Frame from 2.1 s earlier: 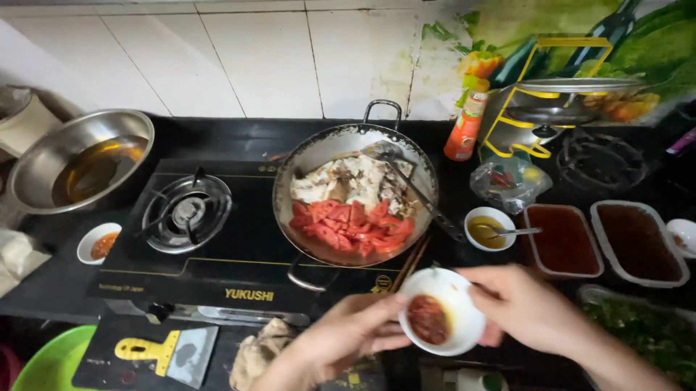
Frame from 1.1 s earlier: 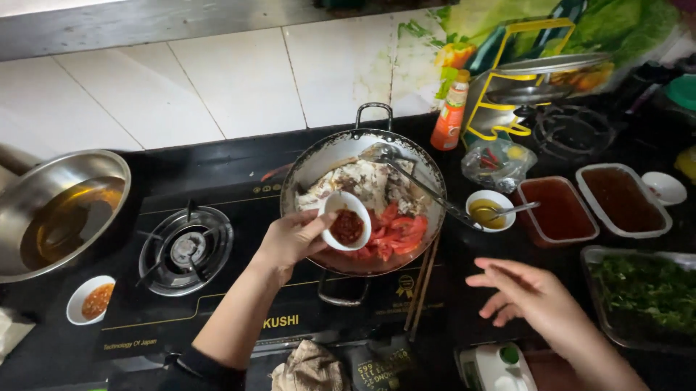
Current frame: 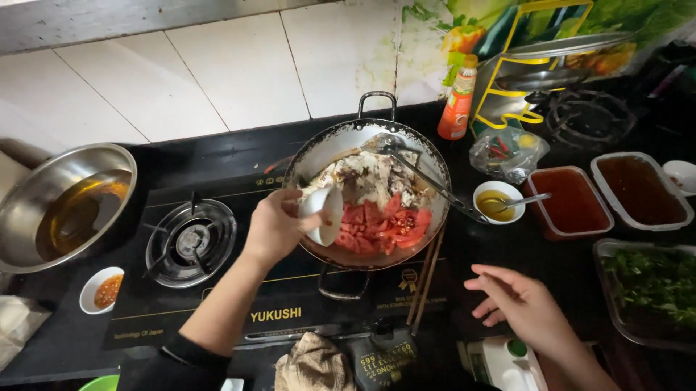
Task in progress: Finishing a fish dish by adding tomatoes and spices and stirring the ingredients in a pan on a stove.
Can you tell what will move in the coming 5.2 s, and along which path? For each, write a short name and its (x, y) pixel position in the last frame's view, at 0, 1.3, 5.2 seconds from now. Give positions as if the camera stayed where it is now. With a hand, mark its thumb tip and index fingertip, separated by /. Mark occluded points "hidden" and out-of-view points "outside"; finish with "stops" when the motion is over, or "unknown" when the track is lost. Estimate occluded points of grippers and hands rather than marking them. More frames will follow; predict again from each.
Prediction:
small white chili sauce bowl: (323, 215) (317, 207) (662, 210)
left hand: (326, 217)/(302, 196) (305, 202)/(292, 204) unknown
right hand: (484, 279)/(472, 267) (466, 222)/(473, 203) (476, 221)/(472, 208)

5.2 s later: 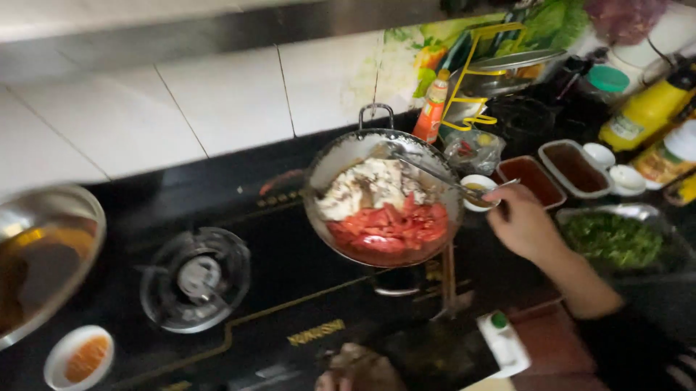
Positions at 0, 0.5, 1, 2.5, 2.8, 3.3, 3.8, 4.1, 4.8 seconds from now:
metal spatula: (437, 176) (424, 177) (462, 193) (505, 209) (471, 215) (454, 229) (451, 266) (443, 273) (429, 256)
beige cloth: hidden outside outside (390, 328) (390, 321) stops
right hand: (494, 214)/(487, 204) (460, 198)/(456, 193) (518, 225)/(505, 213) (577, 238)/(578, 236) (512, 242)/(515, 238) (489, 260)/(490, 263) (502, 301)/(504, 268) (513, 306)/(508, 288) (496, 293)/(473, 285)

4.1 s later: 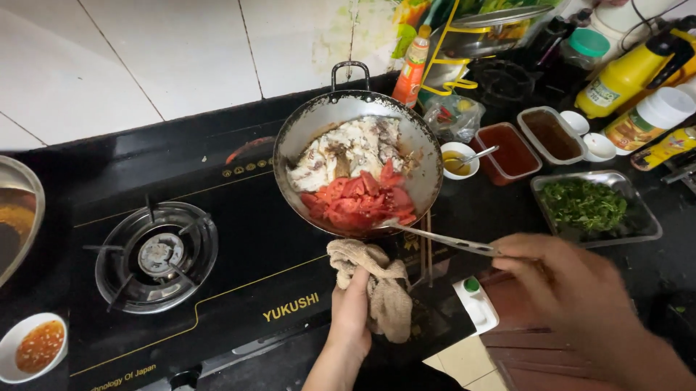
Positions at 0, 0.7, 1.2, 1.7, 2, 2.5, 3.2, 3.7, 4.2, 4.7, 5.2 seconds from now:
metal spatula: (437, 237) (421, 219) (485, 174) (474, 137) (442, 183) (442, 166) (362, 226) (377, 207) (347, 208) (435, 197) (408, 218)
right hand: (508, 267)/(502, 250) (489, 256)/(466, 248) (590, 160)/(582, 156) (532, 78)/(527, 95) (518, 147)/(519, 151) (521, 150)/(513, 144) (397, 238)/(391, 223) (427, 208)/(419, 199) (405, 226)/(388, 216) (533, 230)/(512, 210) (460, 246)/(445, 230)

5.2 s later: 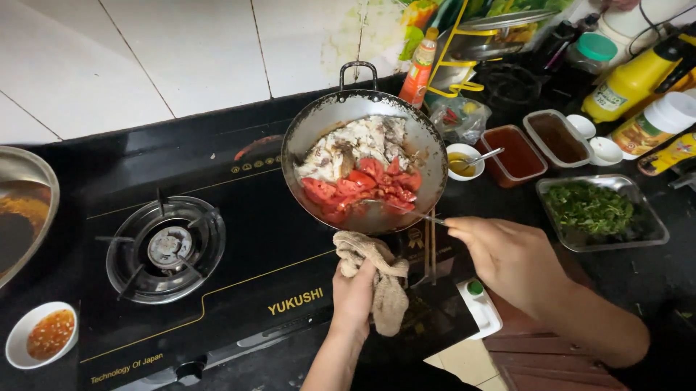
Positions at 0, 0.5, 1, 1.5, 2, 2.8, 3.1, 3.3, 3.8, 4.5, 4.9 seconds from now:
metal spatula: (413, 213) (408, 189) (470, 175) (473, 141) (436, 192) (402, 191) (409, 193) (409, 176) (410, 218) (424, 213) (405, 194)
right hand: (464, 240)/(449, 225) (469, 236)/(458, 217) (540, 197)/(528, 183) (516, 91)/(532, 107) (507, 172)/(494, 177) (481, 188)/(466, 181) (468, 187)/(459, 180) (486, 181)/(469, 176) (488, 241)/(463, 236) (512, 255)/(481, 242) (472, 244)/(454, 226)

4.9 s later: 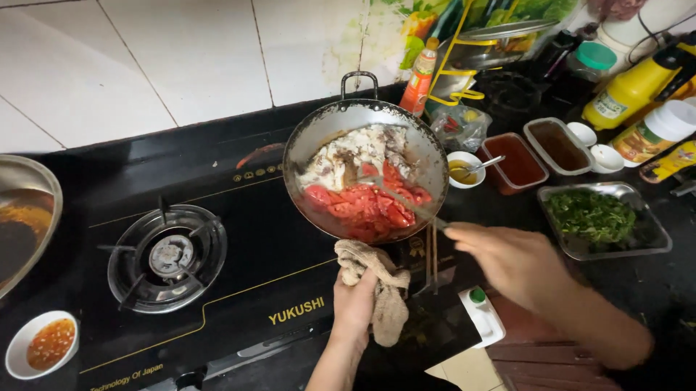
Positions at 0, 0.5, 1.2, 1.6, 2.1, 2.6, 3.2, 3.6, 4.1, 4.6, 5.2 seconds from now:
metal spatula: (405, 203) (453, 200) (444, 202) (470, 116) (444, 115) (451, 133) (448, 145) (452, 141) (467, 150) stops
beige cloth: (377, 286) (378, 284) (306, 277) (305, 264) (265, 229) (263, 223) (260, 222) (258, 222) (246, 214) outside (303, 386)
dark gray cloth with yellow print: hidden hidden (411, 318) (411, 318) (411, 318) (411, 318) (411, 318) (411, 318) (411, 318) (411, 318) (418, 345)
left hand: (380, 260)/(372, 252) (380, 260)/(372, 254) (307, 247)/(308, 250) (297, 243)/(286, 243) (268, 191)/(260, 207) (263, 192)/(261, 207) (264, 189)/(253, 210) (259, 188)/(255, 209) (241, 177)/(235, 195) outside (386, 371)/(369, 375)
right hand: (471, 253)/(454, 235) (537, 230)/(518, 217) (515, 206)/(499, 198) (554, 70)/(539, 80) (479, 57)/(481, 69) (488, 104)/(493, 103) (487, 125)/(487, 127) (489, 109)/(489, 124) (547, 89)/(523, 108) (461, 306)/(448, 304) (432, 348)/(430, 340)

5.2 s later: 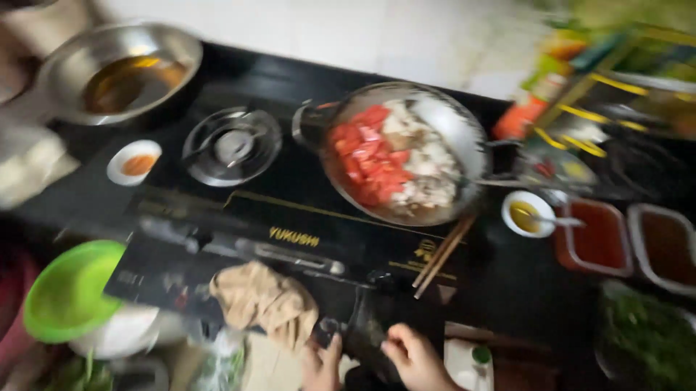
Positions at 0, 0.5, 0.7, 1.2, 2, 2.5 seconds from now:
metal spatula: (522, 182) (522, 182) (522, 182) (522, 182) (505, 189) (513, 183)
beige cloth: (264, 301) (264, 301) (264, 301) (262, 299) (255, 305) (244, 144)
dark gray cloth with yellow print: (375, 337) (450, 381) (610, 332) (616, 190) (587, 214) (609, 173)
left hand: (337, 340)/(323, 335) outside/(418, 384) (369, 352)/(389, 342) (299, 294)/(275, 284) (269, 299)/(241, 292) (241, 127)/(230, 123)
right hand: (384, 345)/(388, 339) outside/(470, 383) (655, 353)/(646, 330) (633, 137)/(619, 176) (570, 189)/(559, 211) (570, 147)/(595, 172)

